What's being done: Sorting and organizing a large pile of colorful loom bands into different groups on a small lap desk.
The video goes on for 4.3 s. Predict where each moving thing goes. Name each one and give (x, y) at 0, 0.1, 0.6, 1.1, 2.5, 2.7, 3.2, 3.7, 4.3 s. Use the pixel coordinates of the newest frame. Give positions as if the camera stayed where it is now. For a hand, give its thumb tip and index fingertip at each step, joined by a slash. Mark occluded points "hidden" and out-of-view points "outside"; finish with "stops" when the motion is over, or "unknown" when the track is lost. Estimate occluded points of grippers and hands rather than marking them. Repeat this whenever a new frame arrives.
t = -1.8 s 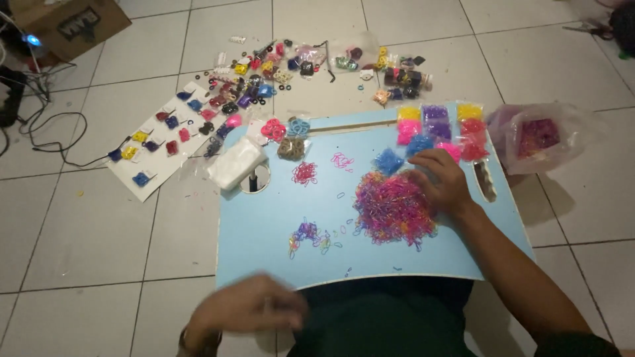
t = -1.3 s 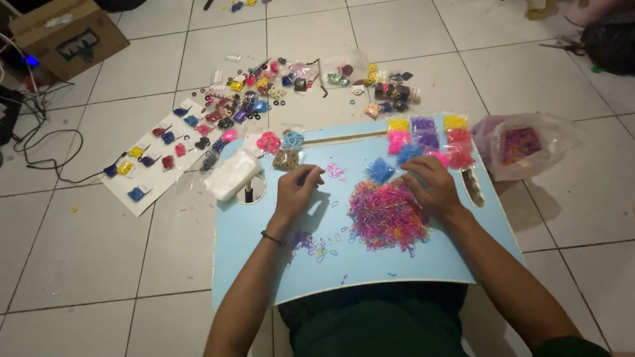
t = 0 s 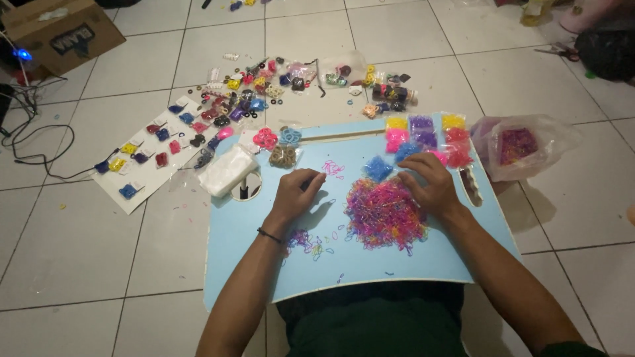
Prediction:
right hand: (400, 174)/(399, 167) (400, 174)/(399, 167) (400, 174)/(400, 167) (399, 175)/(399, 168) (373, 217)/(360, 192) (377, 230)/(361, 194) (367, 219)/(356, 207) (404, 131)/(411, 100) (367, 226)/(351, 180)

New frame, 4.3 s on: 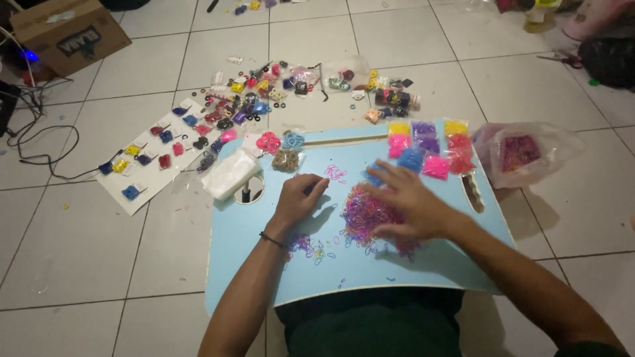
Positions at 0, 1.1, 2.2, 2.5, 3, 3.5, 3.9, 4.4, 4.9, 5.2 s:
left hand: (326, 180)/(326, 186) (328, 181)/(326, 185) (336, 191)/(334, 186) (335, 189)/(332, 188) (334, 187)/(332, 185) (335, 185)/(334, 184) (337, 194)/(338, 190) (285, 189)/(288, 184) (332, 256)/(306, 221) (326, 242)/(322, 223)
right hand: (372, 230)/(356, 183) (382, 211)/(369, 196) (517, 1)/(504, 16) (423, 121)/(416, 106) (371, 213)/(372, 193) (369, 212)/(367, 199) (372, 206)/(372, 196) stops

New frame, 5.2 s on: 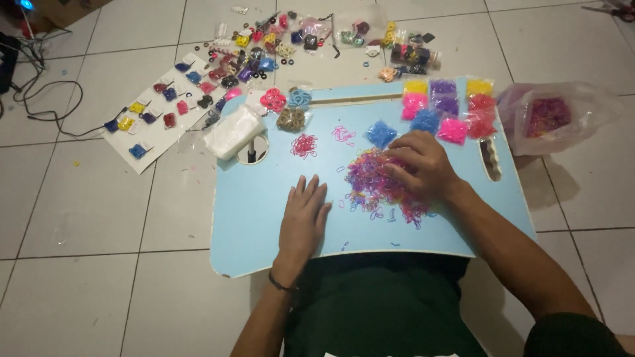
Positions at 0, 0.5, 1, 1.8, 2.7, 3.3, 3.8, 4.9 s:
left hand: (330, 204)/(327, 185) (309, 216)/(326, 191) (324, 205)/(340, 191) (335, 202)/(333, 197) (321, 204)/(318, 201) (302, 210)/(299, 184) (294, 199)/(300, 189) (267, 209)/(274, 202)
right hand: (383, 165)/(382, 154) (385, 163)/(386, 154) (387, 162)/(388, 156) (387, 160)/(389, 154) (388, 159)/(390, 153) (389, 154)/(390, 149) (387, 151)/(389, 146) (390, 149)/(393, 144)

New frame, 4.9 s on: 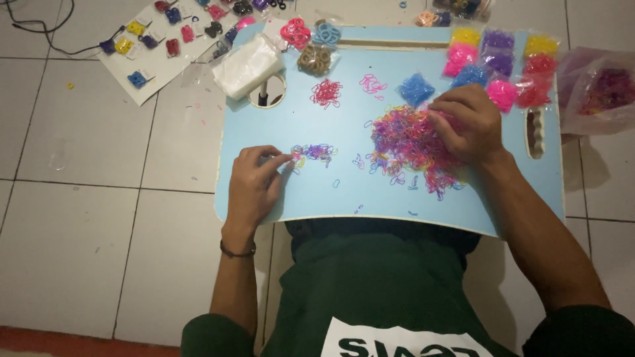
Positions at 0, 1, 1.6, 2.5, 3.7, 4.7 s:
left hand: (281, 166)/(290, 159) (318, 166)/(320, 141) (335, 170)/(341, 155) (347, 195)/(354, 187) (334, 187)/(339, 171) (309, 185)/(312, 176)
right hand: (427, 112)/(430, 106) (429, 112)/(431, 106) (429, 114)/(431, 107) (437, 111)/(439, 100) outside (409, 140)/(407, 113)

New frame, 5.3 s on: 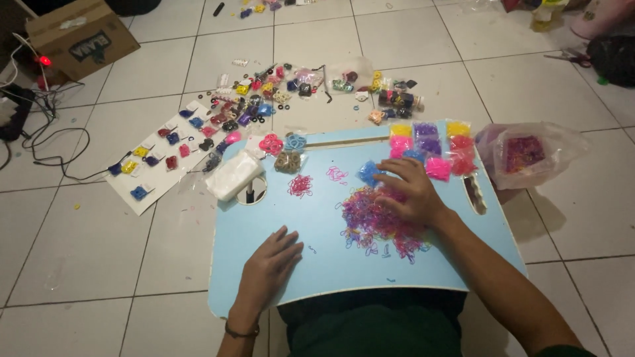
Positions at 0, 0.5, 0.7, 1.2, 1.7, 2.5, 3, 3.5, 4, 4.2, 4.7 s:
left hand: (300, 259)/(303, 246) (280, 266)/(285, 253) (283, 256)/(286, 238) (305, 254)/(306, 245) (317, 228)/(318, 216) (344, 192)/(345, 188) (361, 193)/(365, 189) (363, 195)/(365, 189) (369, 191)/(372, 185) (360, 180)/(359, 178) (289, 171)/(291, 168)
right hand: (376, 200)/(373, 177) (377, 197)/(375, 175) (374, 193)/(376, 171) (374, 187)/(375, 166) (377, 182)/(375, 165) (379, 182)/(378, 168) (368, 193)/(367, 185) (376, 185)/(374, 186) stops

